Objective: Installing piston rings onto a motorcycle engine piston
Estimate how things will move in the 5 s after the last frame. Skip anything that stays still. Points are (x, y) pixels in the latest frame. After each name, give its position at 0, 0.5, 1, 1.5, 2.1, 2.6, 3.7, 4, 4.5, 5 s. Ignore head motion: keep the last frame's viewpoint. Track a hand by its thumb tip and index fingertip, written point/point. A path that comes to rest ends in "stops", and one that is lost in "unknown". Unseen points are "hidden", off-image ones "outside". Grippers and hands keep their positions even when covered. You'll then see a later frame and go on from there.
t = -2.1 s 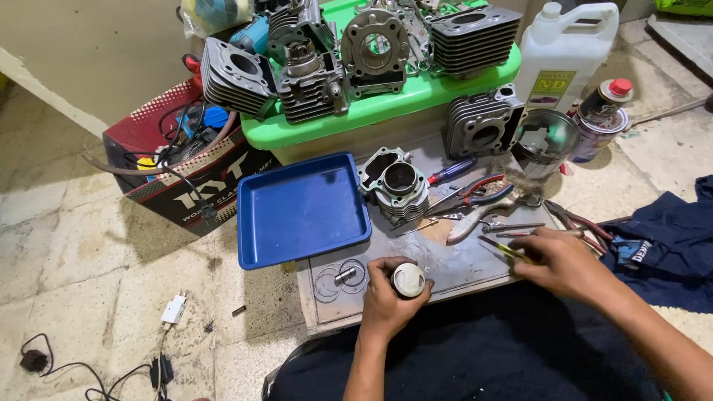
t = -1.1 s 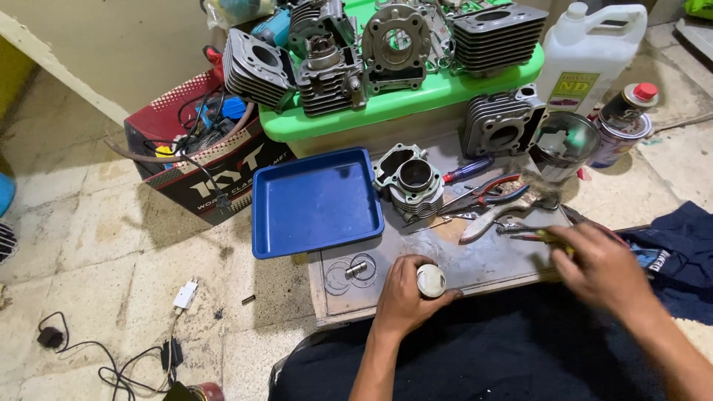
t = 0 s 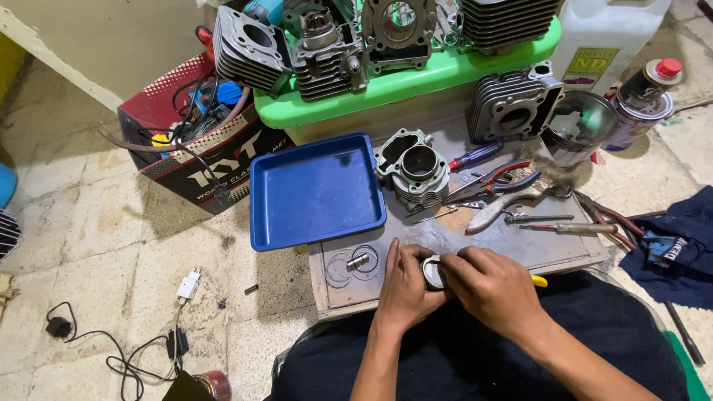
yellow utility knife: (538, 281) (534, 282) (536, 275) (536, 283) (544, 283) (555, 278) (544, 248) (546, 250) (548, 254) (460, 264)
left hand: (455, 287)/(424, 253) (444, 287)/(423, 255) (454, 292)/(425, 254) (452, 288)/(425, 254) (453, 293)/(435, 255) (443, 288)/(416, 229) (435, 286)/(419, 256) (435, 286)/(418, 258) (434, 288)/(418, 261) (443, 282)/(419, 259)
right hand: (447, 268)/(447, 261) (443, 275)/(442, 271) (443, 267)/(443, 266) (441, 276)/(437, 265) (452, 273)/(447, 258) (461, 269)/(455, 254) (456, 263)/(461, 261) (456, 275)/(467, 271) (460, 270)/(464, 266) (464, 270)/(456, 269)

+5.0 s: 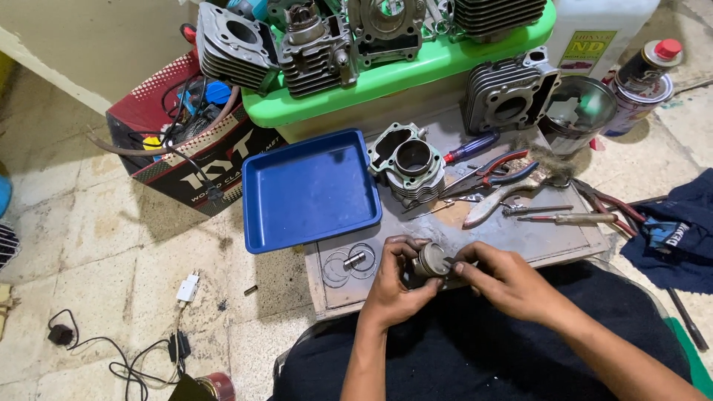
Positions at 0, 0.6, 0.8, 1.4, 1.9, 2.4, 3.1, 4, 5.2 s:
silver engine piston: (431, 262) (429, 265) (433, 267) (435, 271) (434, 270) (436, 276) (430, 282) (432, 282) (432, 273)
yellow utility knife: (457, 262) (553, 280) (558, 279) (562, 294) (561, 286) (542, 269) (530, 281) (533, 283) (462, 281)
left hand: (441, 281)/(415, 259) (442, 274)/(425, 243) (442, 271)/(433, 245) (440, 271)/(438, 256) (442, 276)/(434, 250) (441, 300)/(433, 247) (429, 305)/(428, 247) (432, 309)/(429, 247) (444, 288)/(419, 241)
right hand: (461, 268)/(454, 267) (463, 276)/(455, 267) (460, 276)/(460, 271) (459, 289)/(458, 273) (458, 281)/(459, 269) (459, 295)/(442, 283) (443, 288)/(431, 279) (448, 295)/(434, 287) (466, 293)/(462, 276)

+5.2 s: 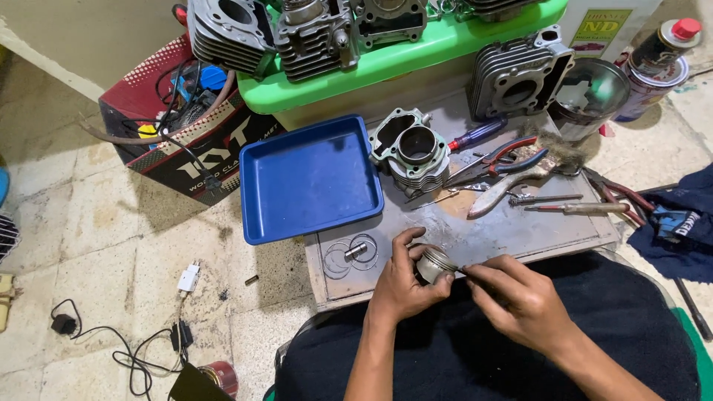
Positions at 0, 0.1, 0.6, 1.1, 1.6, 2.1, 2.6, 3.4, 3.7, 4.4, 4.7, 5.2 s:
silver engine piston: (436, 265) (437, 265) (439, 265) (448, 256) stops
yellow utility knife: (467, 273) (467, 275) (467, 274) (472, 265) (471, 267) (470, 269) (469, 269) (520, 349) (518, 348) (517, 350) (517, 352) (522, 354)
left hand: (448, 280)/(422, 232) (451, 282)/(423, 232) (454, 285)/(432, 243) (462, 273)/(441, 233) (458, 269)/(437, 243) (458, 278)/(443, 244) (458, 276)/(446, 245) (455, 281)/(440, 241) (449, 282)/(442, 238) (456, 277)/(438, 243) (450, 280)/(441, 242) (459, 276)/(435, 248)
right hand: (471, 285)/(467, 268) (471, 284)/(467, 265) (474, 285)/(471, 266) (479, 277)/(472, 253) (470, 275)/(469, 255) (469, 274)/(468, 255) (466, 273)/(466, 254) (469, 273)/(472, 257) (466, 272)/(469, 256) (464, 275)/(465, 258) (463, 272)/(464, 258) (466, 277)/(466, 262)

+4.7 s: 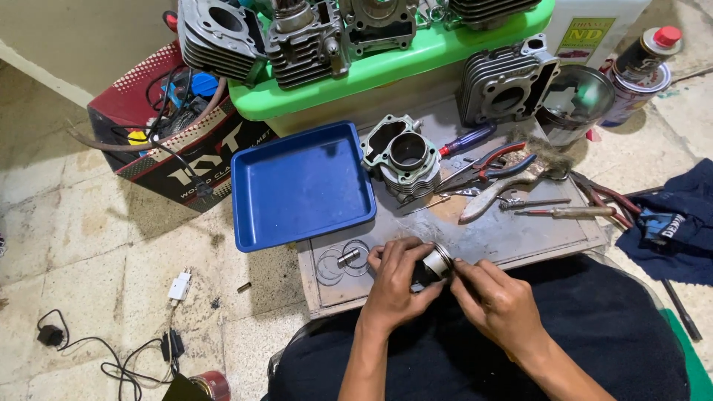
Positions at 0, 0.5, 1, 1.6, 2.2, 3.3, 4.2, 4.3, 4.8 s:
yellow utility knife: (509, 355) (514, 357) (511, 357) (513, 359) (463, 283) stops

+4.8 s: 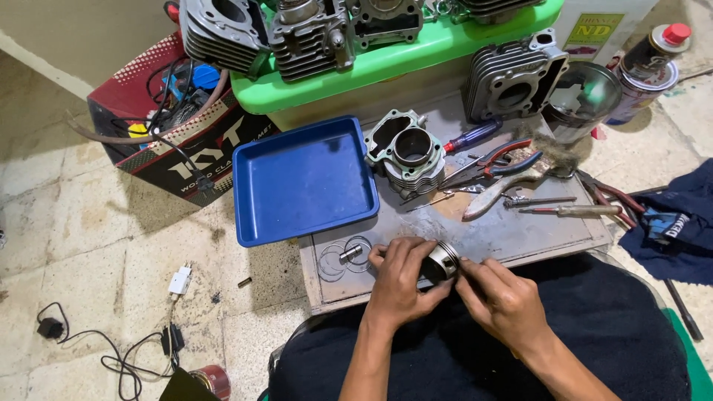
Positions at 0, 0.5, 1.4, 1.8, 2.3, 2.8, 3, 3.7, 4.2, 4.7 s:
yellow utility knife: (467, 276) (469, 276) (516, 356) (515, 357) (515, 356) (516, 357) (514, 356) (512, 356) (507, 357) (495, 336)
right hand: (460, 275)/(461, 261) (463, 276)/(463, 261) (461, 277)/(462, 263) (456, 277)/(458, 263) (459, 277)/(458, 261) (458, 279)/(459, 264) (456, 277)/(458, 262) (457, 276)/(458, 264) (451, 273)/(453, 262) (457, 259)/(455, 249)

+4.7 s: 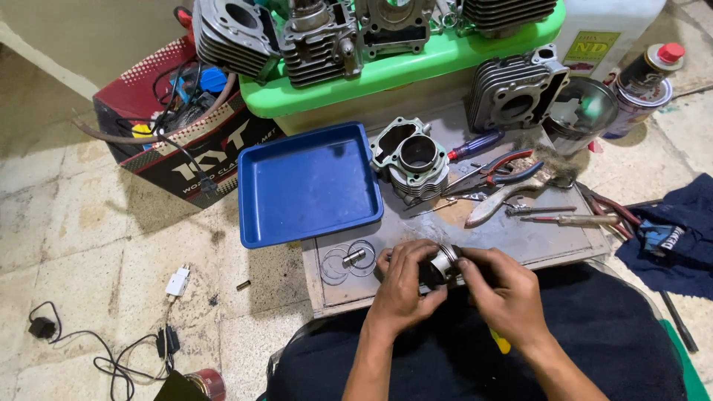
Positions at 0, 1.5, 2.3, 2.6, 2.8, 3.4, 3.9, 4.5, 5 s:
yellow utility knife: (500, 341) hidden (555, 285) (562, 281) (558, 282) (560, 286) (558, 288) (556, 290) (556, 268)
left hand: (442, 286)/(435, 250) (451, 291)/(429, 258) (445, 285)/(436, 238) (456, 287)/(441, 247) (454, 287)/(443, 246) (447, 284)/(445, 246) (453, 288)/(443, 243) (453, 283)/(435, 265) (457, 288)/(433, 276)
right hand: (463, 265)/(461, 254) (463, 276)/(457, 260) (462, 257)/(465, 249) (461, 260)/(467, 258) (458, 258)/(463, 258) (456, 263)/(463, 259) (459, 270)/(462, 255) (473, 252)/(466, 241) (461, 257)/(463, 252)

